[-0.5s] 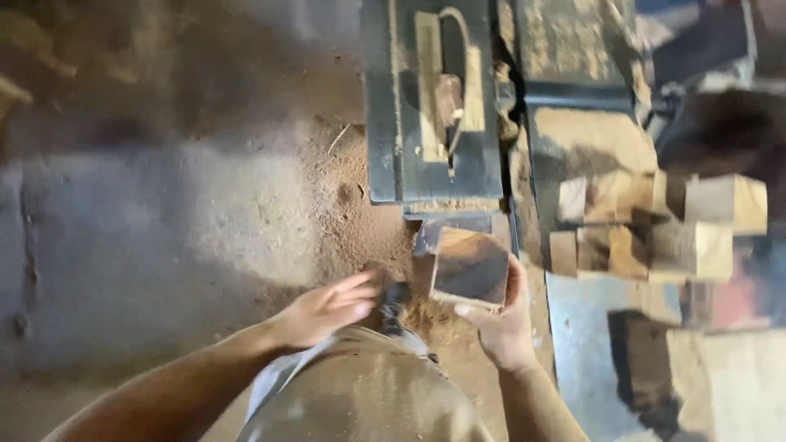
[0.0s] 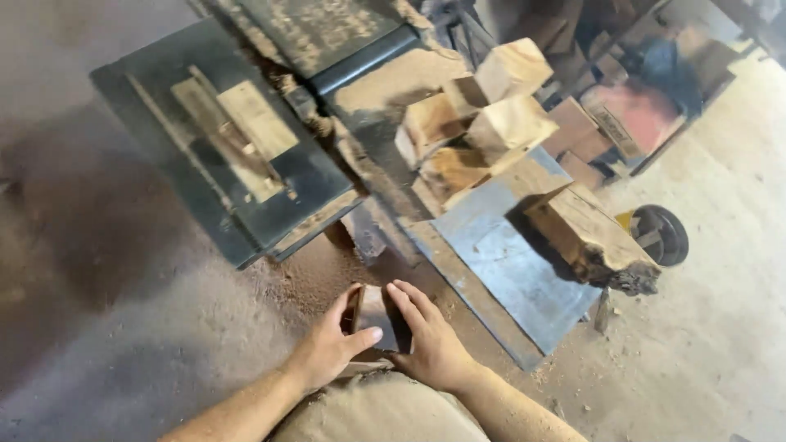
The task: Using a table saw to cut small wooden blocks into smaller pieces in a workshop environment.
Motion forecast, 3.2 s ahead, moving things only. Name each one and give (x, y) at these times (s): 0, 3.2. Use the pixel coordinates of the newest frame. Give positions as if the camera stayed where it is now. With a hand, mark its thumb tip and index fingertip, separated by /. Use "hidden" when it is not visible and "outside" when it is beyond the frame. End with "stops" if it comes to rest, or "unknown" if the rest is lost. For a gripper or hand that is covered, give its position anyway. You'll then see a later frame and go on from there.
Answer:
dark-topped wooden block: (378, 318) (472, 168)
thin dark wood offcut: (236, 139) (205, 166)
left hand: (377, 331)/(363, 286) (171, 152)/(174, 157)
right hand: (381, 352)/(390, 288) (394, 366)/(397, 349)

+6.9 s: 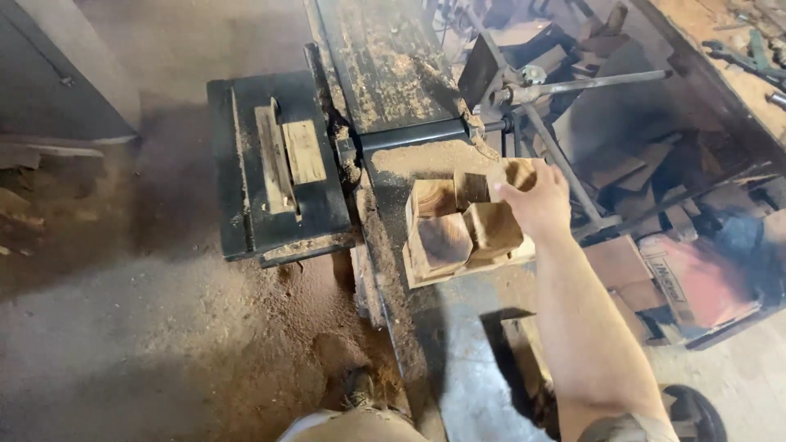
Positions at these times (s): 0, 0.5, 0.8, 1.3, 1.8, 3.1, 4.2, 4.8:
pale wooden block: (516, 180) (556, 196) (535, 212) (532, 223) stops
bark-edged wood chunk: (531, 362) (531, 362) (531, 362) (547, 351) (505, 378) (417, 371) (269, 275) (283, 246)
right hand: (499, 194)/(531, 166) (548, 199)/(575, 170) (534, 211)/(555, 188) (546, 386)/(595, 349) (480, 406)/(542, 386) (398, 437)/(457, 342) (246, 274)/(282, 242) (293, 216)/(317, 223)

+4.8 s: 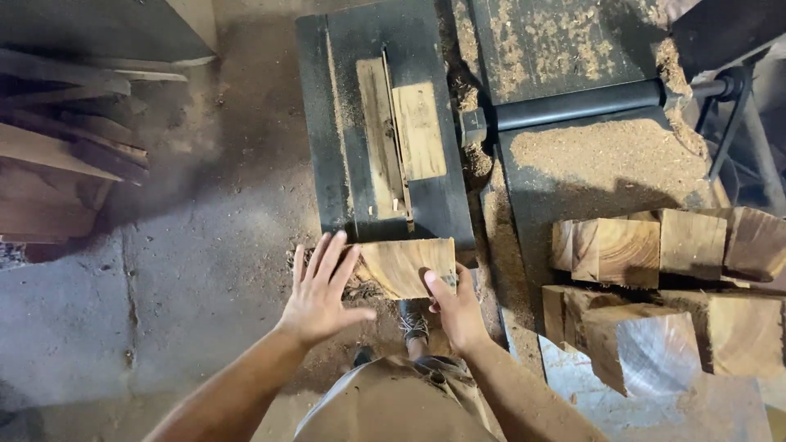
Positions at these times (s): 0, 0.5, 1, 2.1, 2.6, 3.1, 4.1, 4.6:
bark-edged wood chunk: (395, 269) (398, 259) (410, 236) (406, 232) (409, 229) (384, 249) (378, 248) (379, 240)
left hand: (382, 320)/(358, 250) (387, 298)/(369, 235) (395, 275)/(379, 215) (389, 271)/(369, 207) (395, 271)/(381, 206) (382, 283)/(365, 229) (375, 278)/(361, 225) (373, 270)/(360, 218)
right hand: (426, 273)/(447, 264) (440, 289)/(455, 260) (453, 266)/(473, 240) (462, 256)/(474, 233) (462, 259)/(475, 233) (457, 276)/(447, 213) (436, 268)/(444, 207) (428, 264)/(441, 200)

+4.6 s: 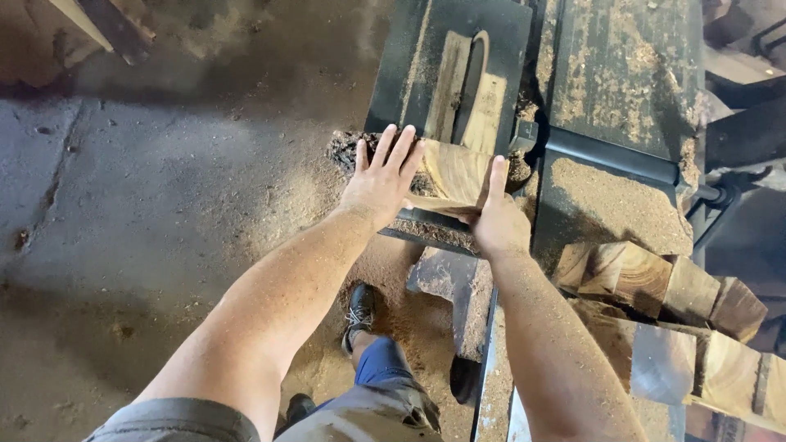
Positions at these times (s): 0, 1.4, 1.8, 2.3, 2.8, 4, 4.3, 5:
bark-edged wood chunk: (432, 173) (431, 154) (434, 151) (438, 145) (435, 135) (419, 88) (423, 80) (401, 138)
small sawn wooden block: hidden hidden hidden hidden hidden (485, 102) (488, 100) (454, 334)
left hand: (406, 206)/(421, 146) (401, 192)/(419, 127) (400, 189)/(420, 122) (402, 183)/(423, 116) (410, 137)/(425, 108) (418, 84)/(428, 58) (409, 76)/(417, 43) (367, 169)/(396, 95)
right hand: (464, 219)/(505, 160) (456, 201)/(499, 140) (457, 196)/(500, 135) (458, 191)/(501, 128) (460, 180)/(502, 119) (464, 134)/(506, 76) (479, 129)/(506, 65) (420, 348)/(490, 328)

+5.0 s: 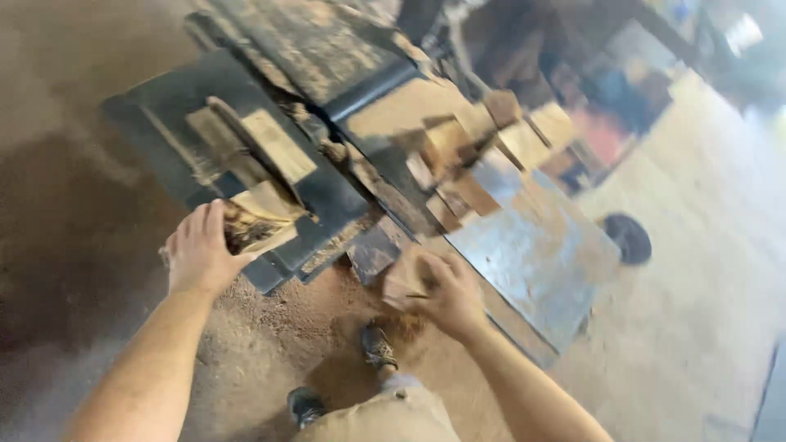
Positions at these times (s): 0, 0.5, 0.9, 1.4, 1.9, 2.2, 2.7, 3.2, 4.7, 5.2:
bark-edged wood chunk: (254, 221) (269, 225) (279, 224) (284, 223) (311, 243) (333, 216) (324, 217) (317, 211) (299, 220) (291, 215)
small sawn wooden block: (409, 279) (532, 255) (549, 240) (546, 194) (541, 195) (541, 195) (541, 195) (541, 195) (541, 195) hidden
left hand: (257, 260)/(219, 202) (273, 260)/(230, 207) (283, 253)/(238, 205) (291, 248)/(243, 202) (325, 277)/(289, 237) (346, 249)/(301, 205) (319, 248)/(273, 216) (324, 246)/(267, 209) (311, 256)/(254, 222) (303, 251)/(246, 216)
right hand: (404, 306)/(420, 255) (524, 240)/(554, 205) (552, 256)/(595, 241) (548, 204)/(580, 188) (471, 283)/(469, 273) (374, 246)/(370, 215) (363, 221)/(356, 197) (357, 215)/(351, 193) (335, 224)/(318, 173) (327, 222)/(307, 170)

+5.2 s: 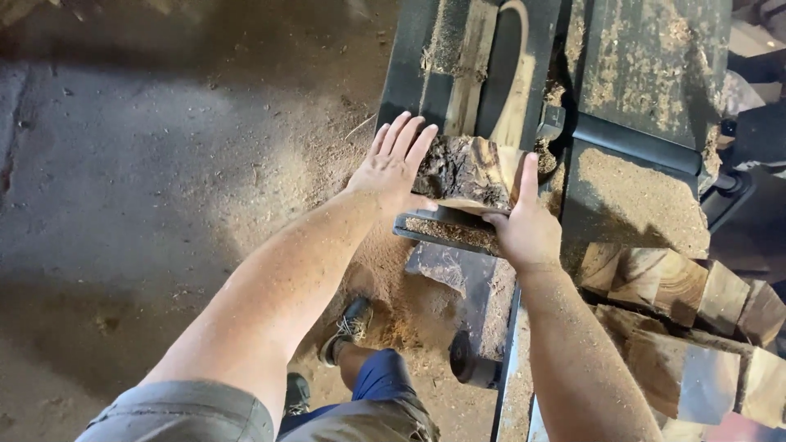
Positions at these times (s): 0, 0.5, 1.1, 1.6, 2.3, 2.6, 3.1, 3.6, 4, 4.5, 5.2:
bark-edged wood chunk: (467, 173) (470, 161) (469, 148) (472, 142) (472, 135) (472, 132) (471, 124) (470, 113) (464, 100) (466, 81) (435, 106)
small wood piece with dark streak: hidden hidden hidden hidden hidden hidden hidden hidden (519, 98) (530, 70) (532, 179)
left hand: (434, 213)/(432, 129) (437, 199)/(434, 116) (437, 189)/(436, 103) (438, 185)/(436, 99) (442, 172)/(437, 87) (443, 169)/(439, 84) (442, 166)/(440, 79) (442, 159)/(440, 71) (443, 146)/(440, 60) (446, 129)/(445, 41) (415, 149)/(417, 65)
right hand: (485, 216)/(534, 154) (486, 204)/(535, 142) (486, 192)/(536, 129) (485, 185)/(537, 122) (488, 174)/(536, 114) (489, 172)/(537, 111) (487, 169)/(538, 102) (486, 162)/(537, 91) (498, 139)/(545, 74) (517, 110)/(550, 31) (486, 194)/(578, 203)

